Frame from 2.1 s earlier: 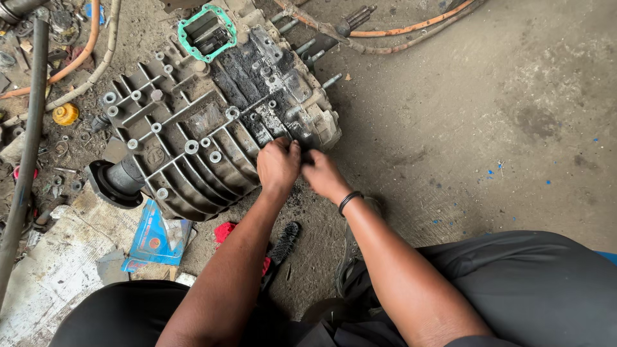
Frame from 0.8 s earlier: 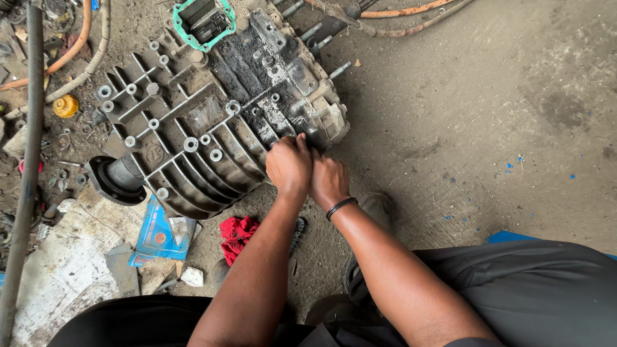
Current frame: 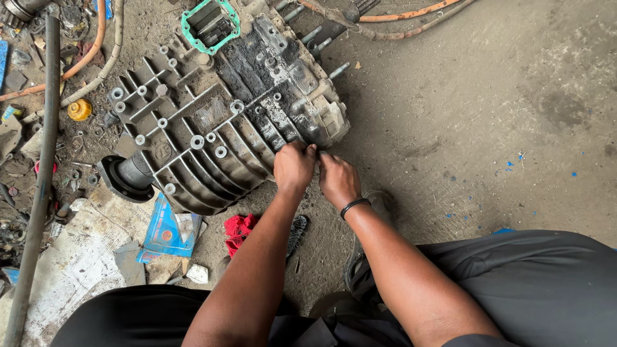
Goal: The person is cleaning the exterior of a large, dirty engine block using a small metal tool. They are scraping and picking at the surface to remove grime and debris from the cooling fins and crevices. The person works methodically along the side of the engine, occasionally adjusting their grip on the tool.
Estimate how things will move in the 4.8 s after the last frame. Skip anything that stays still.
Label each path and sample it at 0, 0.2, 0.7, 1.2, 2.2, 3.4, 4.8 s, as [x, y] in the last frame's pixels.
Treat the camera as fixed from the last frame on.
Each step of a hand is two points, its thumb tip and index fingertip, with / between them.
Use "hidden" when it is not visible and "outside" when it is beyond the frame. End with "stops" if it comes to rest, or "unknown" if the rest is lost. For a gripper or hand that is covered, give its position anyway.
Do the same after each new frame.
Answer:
small flat metal scraper blade: hidden hidden [322, 152] [322, 151] [307, 174] hidden hidden
left hand: [313, 145]/[310, 152] [309, 142]/[308, 151] [312, 138]/[313, 150] [311, 133]/[314, 146] [294, 149]/[290, 157] [280, 161]/[286, 169] [238, 176]/[186, 139]
right hand: [326, 163]/[323, 158] [321, 161]/[320, 155] [326, 148]/[333, 157] [325, 146]/[330, 151] [307, 170]/[300, 157] [281, 176]/[285, 174] [284, 170]/[289, 170]

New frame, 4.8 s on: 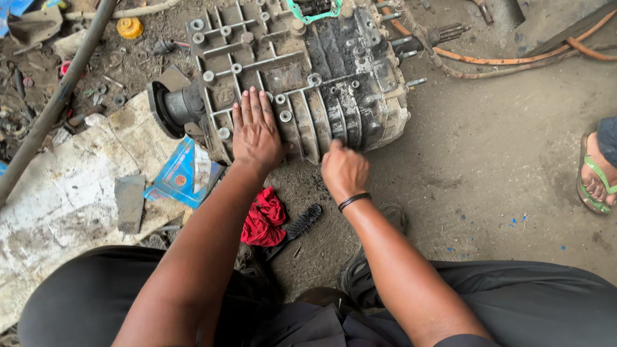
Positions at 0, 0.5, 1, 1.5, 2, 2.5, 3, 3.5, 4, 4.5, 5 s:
right hand: [331, 151]/[335, 153] [334, 151]/[336, 154] [325, 150]/[326, 157] [331, 145]/[336, 151] [332, 145]/[334, 151] [326, 149]/[326, 157] [328, 145]/[327, 154] [321, 148]/[319, 153] [322, 144]/[324, 161] [323, 145]/[318, 162] [321, 144]/[319, 161]

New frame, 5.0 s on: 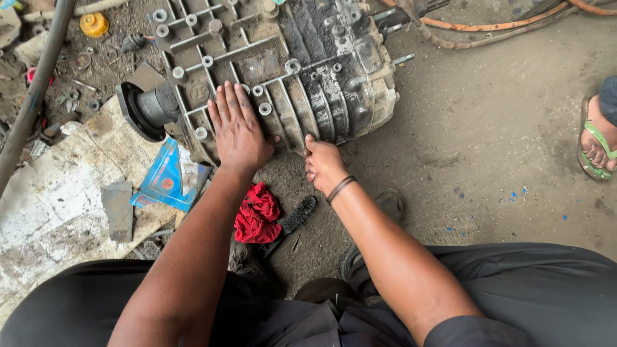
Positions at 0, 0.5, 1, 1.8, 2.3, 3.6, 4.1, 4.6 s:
small flat metal scraper blade: [311, 128] [313, 126] [312, 129] [320, 133] hidden [306, 149] [312, 162] hidden
right hand: [308, 136]/[307, 154] [317, 129]/[318, 136] [321, 139]/[324, 146] [324, 137]/[325, 148] [323, 141]/[323, 149] [310, 137]/[308, 146] [316, 152]/[312, 161] [319, 137]/[319, 148]

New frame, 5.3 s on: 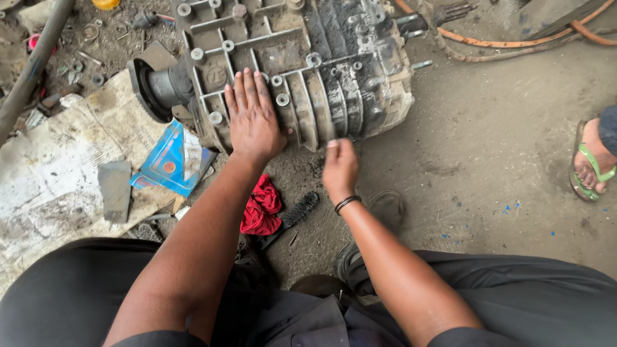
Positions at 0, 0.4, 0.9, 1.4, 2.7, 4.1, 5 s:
right hand: [333, 142]/[332, 148] [326, 156]/[322, 166] [326, 150]/[320, 163] [323, 140]/[322, 162] [330, 130]/[332, 152] [324, 156]/[329, 179] [318, 159]/[317, 169]

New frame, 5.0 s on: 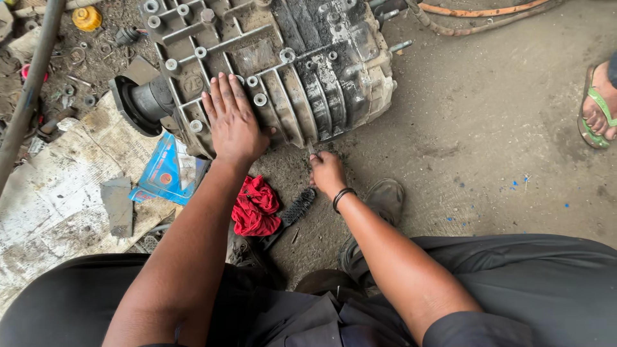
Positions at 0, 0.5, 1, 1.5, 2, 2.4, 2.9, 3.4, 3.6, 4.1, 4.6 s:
small flat metal scraper blade: [311, 150] [321, 144] [321, 144] [318, 147] [315, 148] [320, 146] [319, 147] [309, 145] [310, 157] [315, 168] [321, 167]
right hand: [310, 154]/[310, 164] [324, 152]/[326, 155] [324, 155]/[327, 157] [321, 151]/[324, 155] [316, 153]/[318, 157] [322, 157]/[322, 158] [320, 152]/[323, 158] [308, 147]/[308, 161] [311, 150]/[308, 161] [313, 148]/[311, 158] [314, 149]/[312, 157]

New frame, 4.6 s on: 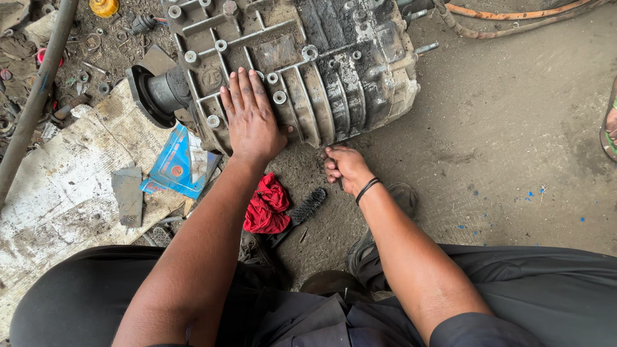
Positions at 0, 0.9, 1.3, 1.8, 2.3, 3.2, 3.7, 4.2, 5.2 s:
small flat metal scraper blade: [335, 168] [336, 148] [328, 150] [330, 154] [333, 145] [330, 143] [330, 151] [335, 165] [332, 162]
left hand: [290, 130]/[247, 71] [290, 129]/[245, 71] [289, 129]/[245, 72] [289, 129]/[248, 71] [292, 130]/[249, 72] [291, 130]/[248, 71] [291, 129]/[247, 72] [282, 128]/[246, 75] [329, 146]/[329, 154]
right hand: [328, 149]/[326, 157] [336, 155]/[337, 160] [330, 156]/[327, 164] [331, 149]/[331, 157] [333, 146]/[333, 155] [330, 146]/[328, 156] [330, 154]/[332, 162] [333, 151]/[330, 160] [335, 156]/[335, 166]

